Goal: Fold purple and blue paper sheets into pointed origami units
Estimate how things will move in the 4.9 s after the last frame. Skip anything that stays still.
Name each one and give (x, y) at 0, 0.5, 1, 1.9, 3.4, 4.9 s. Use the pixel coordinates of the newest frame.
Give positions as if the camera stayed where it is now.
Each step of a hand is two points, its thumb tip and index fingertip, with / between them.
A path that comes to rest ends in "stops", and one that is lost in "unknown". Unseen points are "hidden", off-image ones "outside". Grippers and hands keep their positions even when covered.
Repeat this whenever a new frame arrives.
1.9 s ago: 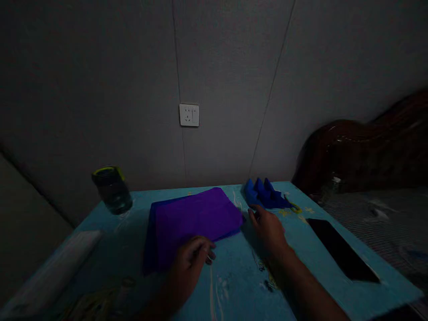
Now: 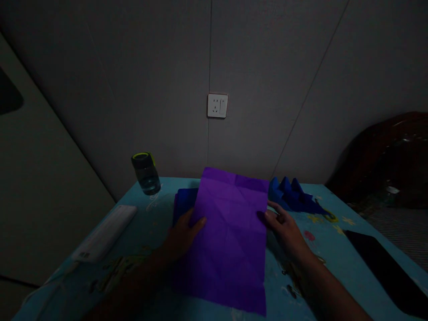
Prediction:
purple paper sheet: (229, 237) (240, 253) (243, 246) (236, 234) (229, 238) (230, 233)
left hand: (206, 217)/(205, 207) (203, 217)/(202, 202) (213, 230)/(209, 208) (213, 227)/(209, 207) (220, 244)/(225, 223) (220, 239)/(227, 233)
right hand: (262, 213)/(260, 203) (259, 221)/(258, 220) (261, 217)/(257, 207) (255, 216)/(252, 210) (246, 241)/(235, 223) (243, 242)/(234, 228)

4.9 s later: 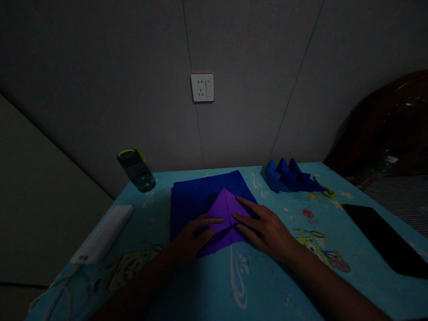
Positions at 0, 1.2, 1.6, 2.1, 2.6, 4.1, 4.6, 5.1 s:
purple paper sheet: (225, 221) (228, 211) (228, 206) (227, 205) (227, 205) (229, 204) (234, 213) (227, 214)
left hand: (216, 228)/(224, 220) (206, 215)/(206, 199) (202, 213)/(207, 211) (200, 213)/(206, 207) (194, 206)/(195, 195) (199, 208)/(202, 207) (200, 214)/(204, 200) (195, 204)/(197, 200)
right hand: (240, 228)/(230, 216) (254, 200)/(262, 189) (253, 201)/(258, 199) (249, 204)/(244, 208) (250, 203)/(251, 216) (254, 202)/(249, 197) (259, 201)/(256, 201) (253, 202)/(247, 200)

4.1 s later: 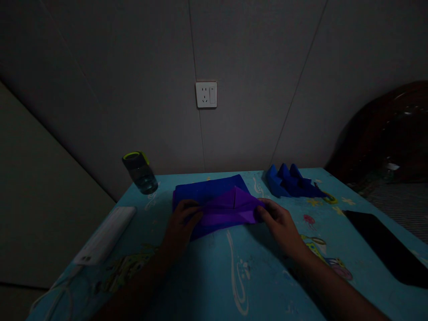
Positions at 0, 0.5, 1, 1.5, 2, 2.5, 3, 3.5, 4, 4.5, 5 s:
purple paper sheet: (231, 208) (236, 217) (228, 218) (231, 216) (235, 228) (242, 227) (228, 209) (228, 202) (226, 198) (227, 204) (229, 201)
left hand: (201, 211)/(204, 210) (202, 217)/(207, 203) (197, 207)/(199, 204) (201, 210)/(202, 206) (202, 212)/(204, 207) (203, 222)/(208, 218) (198, 208)/(201, 217) (200, 210)/(204, 220) (198, 211)/(197, 196) (198, 213)/(204, 204) (205, 220)/(208, 207)
right hand: (256, 206)/(250, 201) (260, 205)/(258, 206) (255, 206)/(249, 204) (255, 206)/(254, 205) (256, 213)/(256, 208) (264, 207)/(260, 202) (261, 204)/(252, 209) (255, 204)/(250, 200) (253, 209)/(249, 194) (255, 211)/(247, 199) (254, 215)/(249, 199)

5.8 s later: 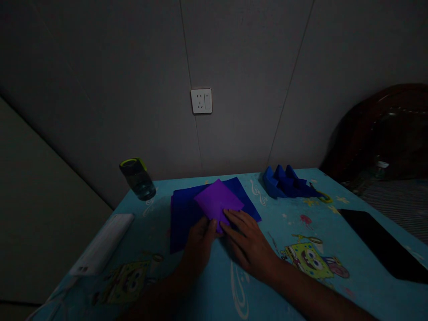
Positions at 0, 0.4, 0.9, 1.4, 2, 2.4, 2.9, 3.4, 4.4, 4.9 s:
purple paper sheet: (219, 202) (229, 207) (236, 205) (231, 210) (226, 214) (230, 215) (222, 210) (223, 209) (230, 218) (232, 220)
left hand: (219, 219)/(223, 215) (219, 226)/(223, 214) (221, 233)/(227, 217) (221, 224)/(221, 215) (220, 223)/(222, 226) (224, 227)/(226, 226) (219, 222)/(214, 213) (216, 222)/(214, 212) (212, 227)/(214, 210) (216, 225)/(216, 211)
right hand: (233, 238)/(220, 223) (235, 236)/(228, 213) (242, 220)/(235, 217) unknown

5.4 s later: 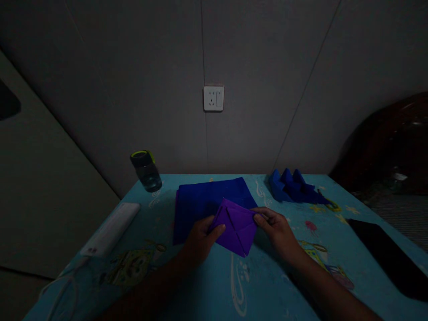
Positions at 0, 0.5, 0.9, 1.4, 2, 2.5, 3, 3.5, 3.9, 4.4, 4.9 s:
purple paper sheet: (235, 226) (233, 225) (236, 225) (234, 218) (234, 215) (240, 225) (241, 238) (241, 239) (238, 240) (228, 240) (229, 232)
left hand: (226, 226)/(228, 228) (218, 220)/(216, 202) (230, 237)/(229, 212) (227, 233)/(226, 207) (222, 226)/(224, 206) (229, 239)/(234, 228) (232, 241)/(232, 227) (237, 253)/(233, 224) (241, 261)/(237, 220) (230, 240)/(222, 205) (232, 240)/(229, 210)
right hand: (252, 215)/(246, 213) (248, 216)/(242, 215) (252, 213)/(252, 212) (250, 218)/(248, 205) (247, 223)/(246, 205) (250, 221)/(248, 212) (244, 224)/(252, 229) (240, 223)/(245, 226) (241, 223)/(240, 218) (237, 251)/(231, 216) (236, 240)/(232, 215)

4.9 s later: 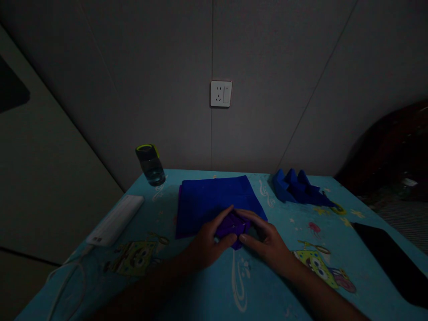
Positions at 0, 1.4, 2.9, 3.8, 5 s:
purple paper sheet: (233, 229) (239, 226) (238, 232) (238, 217) (240, 227)
left hand: (235, 237)/(232, 207) (218, 214)/(218, 214) (236, 233)/(233, 229) (228, 232)/(231, 213) (241, 233)/(245, 240)
right hand: (240, 237)/(236, 212) (259, 212)/(260, 216) (245, 224)/(242, 225) (251, 223)/(241, 220) (246, 220)/(241, 225)

